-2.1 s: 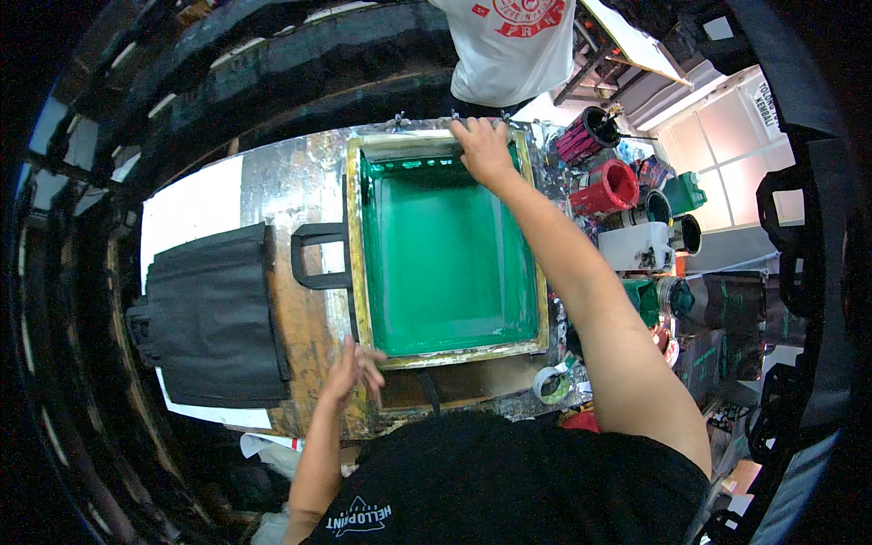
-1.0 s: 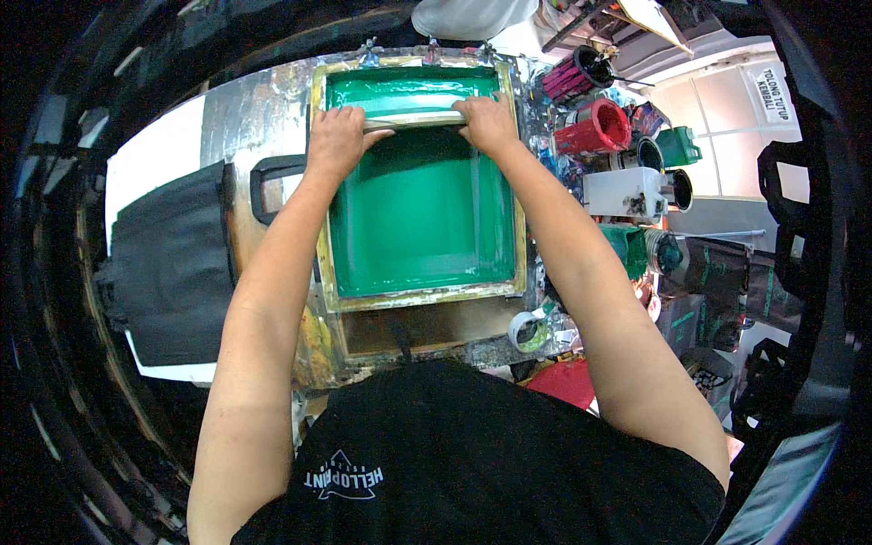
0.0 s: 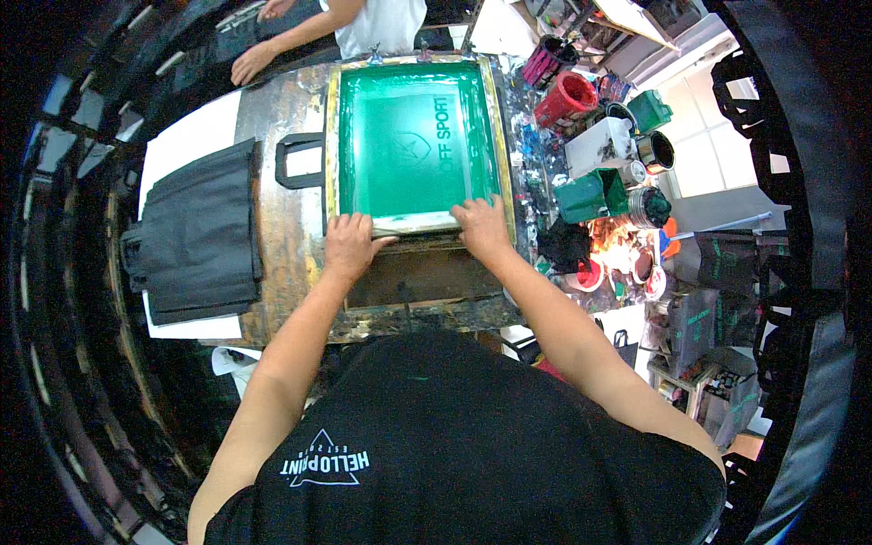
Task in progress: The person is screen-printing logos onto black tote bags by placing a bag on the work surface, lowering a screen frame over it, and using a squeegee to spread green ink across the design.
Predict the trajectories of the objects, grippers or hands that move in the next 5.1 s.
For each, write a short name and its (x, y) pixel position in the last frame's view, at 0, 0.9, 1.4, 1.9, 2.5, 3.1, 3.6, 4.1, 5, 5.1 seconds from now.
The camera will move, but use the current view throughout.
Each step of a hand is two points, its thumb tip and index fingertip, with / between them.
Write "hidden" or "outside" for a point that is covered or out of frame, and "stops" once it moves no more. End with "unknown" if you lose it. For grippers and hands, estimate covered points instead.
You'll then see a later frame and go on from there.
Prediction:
wooden squeegee: (413, 223) (412, 230) (413, 214) (397, 32) (375, 7) (383, 10) (388, 3) (382, 11) (391, 8) (390, 5)
screen frame with green ink: (416, 150) (415, 152) (416, 141) (417, 76) (400, 58) (400, 56) (414, 47) (405, 61) (419, 52) (418, 50)
black tote bag: (298, 161) (298, 161) (298, 161) (298, 161) (400, 154) (278, 169) (278, 169) (278, 169) hidden hidden
black tote bag: (199, 234) (199, 234) (199, 234) (199, 234) (199, 234) (199, 234) (199, 234) (197, 234) (393, 158) (398, 158)
left hand: (391, 238)/(365, 228) (354, 269)/(330, 238) (344, 252)/(326, 225) (318, 152)/(277, 137) (315, 192)/(310, 194) (219, 249)/(192, 247) (246, 272)/(231, 262) (230, 253)/(226, 241) (437, 259)/(420, 207) unknown
right hand: (462, 232)/(457, 214) (452, 242)/(439, 221) (458, 226)/(444, 202) (423, 35)/(456, 9) (410, 4)/outside (423, 10)/outside (443, 6)/outside (421, 9)/outside outside outside

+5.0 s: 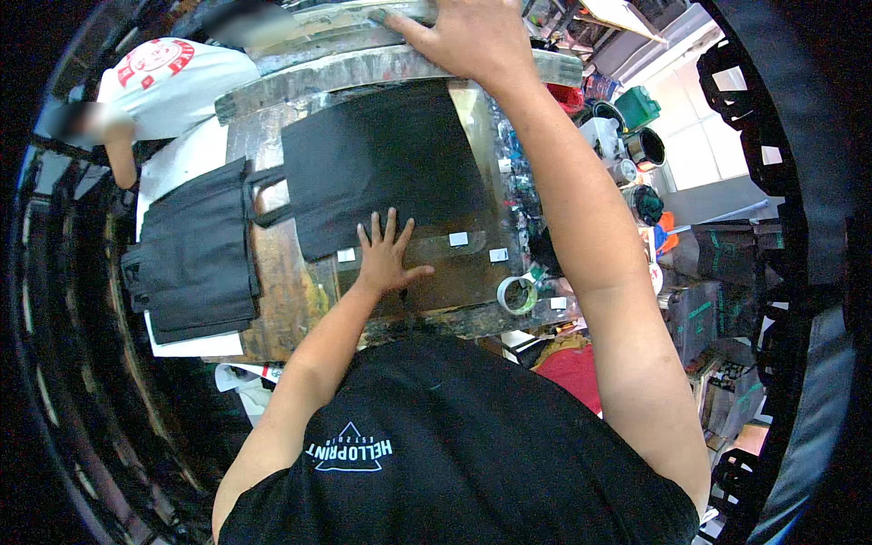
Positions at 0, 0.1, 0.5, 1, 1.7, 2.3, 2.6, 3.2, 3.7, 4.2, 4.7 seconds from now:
wooden squeegee: (361, 27) (360, 25) (359, 35) (363, 44) (398, 189) (390, 179) (386, 124) (386, 83) (380, 82) (385, 91) (391, 111)
screen frame with green ink: (398, 65) (397, 63) (400, 70) (397, 77) (403, 155) (401, 159) stops
black tote bag: (381, 170) (387, 170) (406, 169) (287, 177) stops
right hand: (383, 12)/(434, 8) (382, 9)/(436, 5) (385, 14)/(439, 11) (394, 41)/(430, 15) (441, 204)/(438, 173) (433, 184)/(425, 159) (427, 130)/(419, 104) (422, 92)/(417, 68) (411, 84)/(405, 73) (424, 92)/(413, 76) (433, 110)/(424, 98)

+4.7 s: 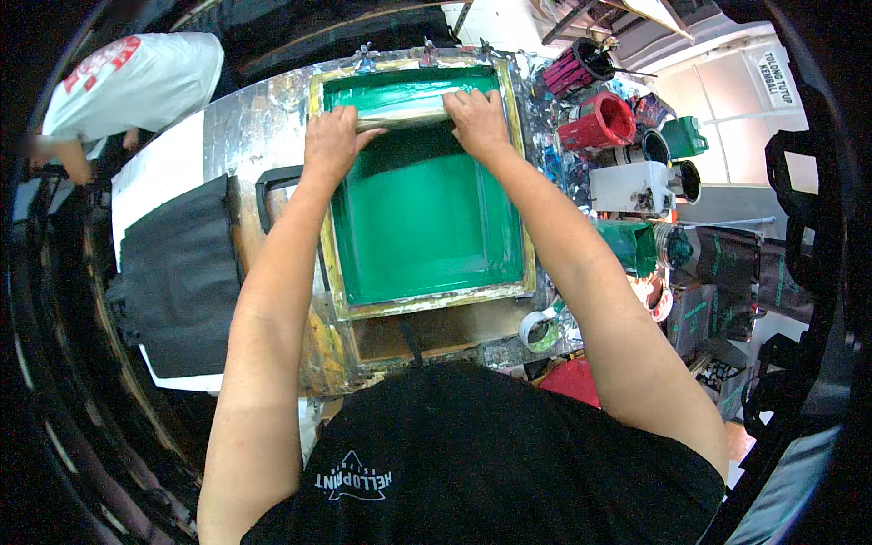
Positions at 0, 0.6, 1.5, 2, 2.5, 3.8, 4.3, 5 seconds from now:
wooden squeegee: (406, 117) (414, 215) (424, 282) (425, 288) (418, 254) (393, 52) (394, 23) (385, 47)
screen frame with green ink: (422, 191) (422, 191) (422, 191) (421, 186) (427, 167) (413, 90) (412, 62) (398, 84)
black tote bag: (275, 195) (275, 195) (275, 195) (275, 195) (275, 195) (282, 227) (189, 255) (189, 255)
left hand: (377, 131)/(348, 123) (387, 230)/(359, 223) (368, 310)/(321, 275) (354, 312)/(328, 284) (320, 294)/(280, 265) (177, 258)/(165, 258) (257, 331)/(226, 325) (253, 329)/(236, 326)
right hand: (457, 116)/(447, 102) (466, 206)/(459, 197) (462, 290)/(456, 271) (468, 296)/(460, 277) (468, 260)/(486, 216) (467, 52)/(524, 16) (493, 26)/outside (479, 58)/(529, 15)

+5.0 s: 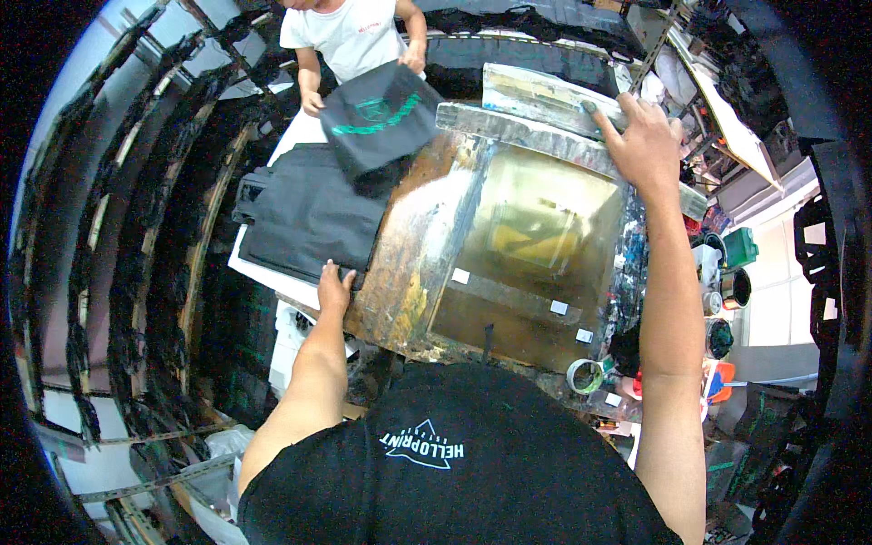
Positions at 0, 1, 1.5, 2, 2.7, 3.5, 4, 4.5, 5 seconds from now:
wooden squeegee: (559, 98) (556, 102) (560, 106) (565, 102) (561, 104) (529, 245) (515, 262) (538, 183) (554, 151)
screen frame with green ink: (552, 139) (551, 139) (568, 152) (578, 145) (573, 148) (540, 214) (540, 215) (542, 211) (541, 219)
black tote bag: (311, 218) (323, 204) (447, 216) (512, 221) (535, 229) (438, 190) stops
left hand: (349, 273)/(335, 264) (313, 240)/(310, 246) (502, 252)/(494, 239) (531, 318)/(537, 266) (558, 328)/(555, 274) (426, 257)/(455, 271) (425, 257)/(450, 272) (424, 260)/(456, 278) (426, 266)/(456, 301)
right hand: (597, 114)/(623, 104) (596, 114)/(623, 106) (589, 112)/(618, 105) (593, 100)/(624, 109) (591, 102)/(628, 117) (554, 272)/(561, 243) (542, 281)/(545, 257) (560, 202)/(560, 177) (576, 167)/(578, 142)

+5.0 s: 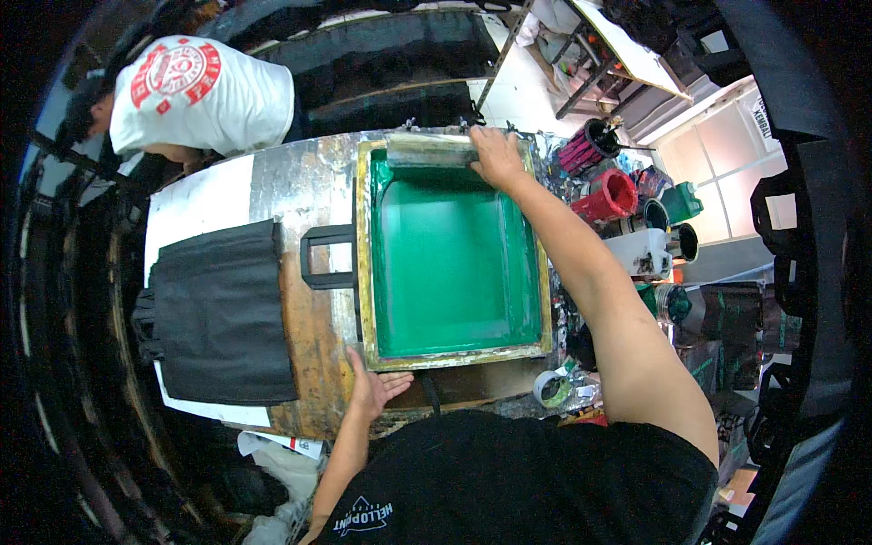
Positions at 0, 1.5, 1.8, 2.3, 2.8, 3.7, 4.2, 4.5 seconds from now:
wooden squeegee: (443, 151) (445, 240) (446, 292) (445, 324) (444, 335) (470, 230) (460, 136) (452, 113)
screen frame with green ink: (452, 249) (459, 261) (459, 261) (459, 261) (457, 256) (484, 243) (480, 175) (474, 157)
black tote bag: (327, 256) (327, 256) (327, 256) (327, 256) (327, 256) (327, 256) (453, 253) (399, 265)
left hand: (348, 347)/(392, 357) (425, 256)/(392, 245) (427, 309)/(395, 298) (427, 343)/(397, 321) (390, 362)/(361, 332) (354, 291)/(302, 256) (374, 310)/(356, 305) (279, 282)/(277, 281)
right hand: (474, 162)/(471, 132) (492, 244)/(486, 229) (496, 291)/(487, 281) (486, 326)/(484, 311) (478, 344)/(466, 324) (494, 242)/(519, 199) (501, 132)/(532, 92) (506, 112)/(536, 73)

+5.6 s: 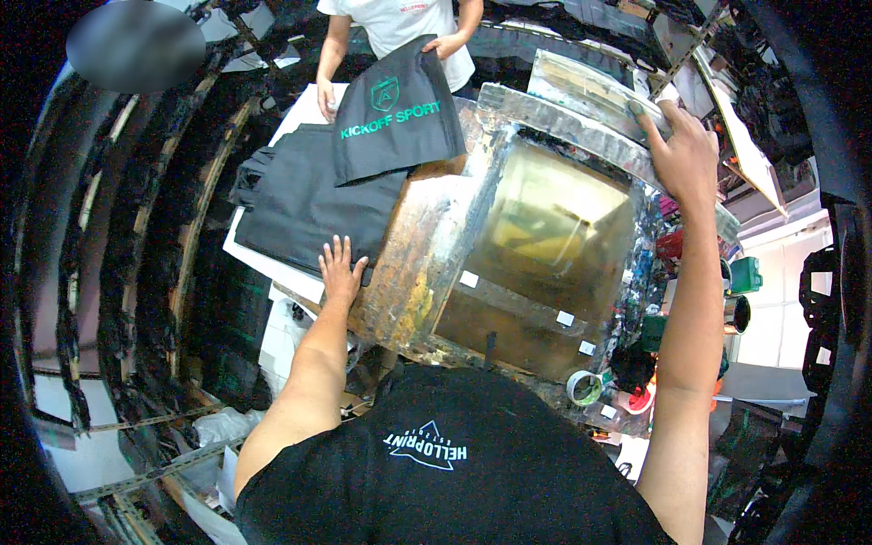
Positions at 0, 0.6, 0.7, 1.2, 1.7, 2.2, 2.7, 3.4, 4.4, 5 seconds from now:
wooden squeegee: (602, 95) (603, 99) (598, 99) (605, 111) (606, 107) (605, 111) (543, 253) (526, 274) (565, 161) (564, 148)
screen frame with green ink: (593, 139) (592, 138) (591, 141) (598, 152) (605, 144) (599, 146) (566, 214) (556, 224) stops
black tote bag: (316, 202) (343, 189) (363, 188) (473, 215) (546, 230) (548, 234) (448, 184) stops
left hand: (364, 258)/(346, 236) (365, 222)/(359, 214) (407, 226)/(401, 217) (499, 320)/(498, 269) (563, 335)/(569, 283) (570, 337)/(568, 281) (427, 237)/(460, 253) (440, 257)/(464, 277) (460, 278)/(462, 323) (556, 154)/(541, 139)
right hand: (642, 115)/(662, 108) (636, 114)/(658, 110) (636, 116)/(658, 111) (632, 111)/(658, 131) (636, 98)/(663, 119) (634, 112)/(662, 126) (577, 278)/(582, 250) (557, 299)/(561, 272) (591, 181)/(593, 153) (600, 170)/(599, 152)

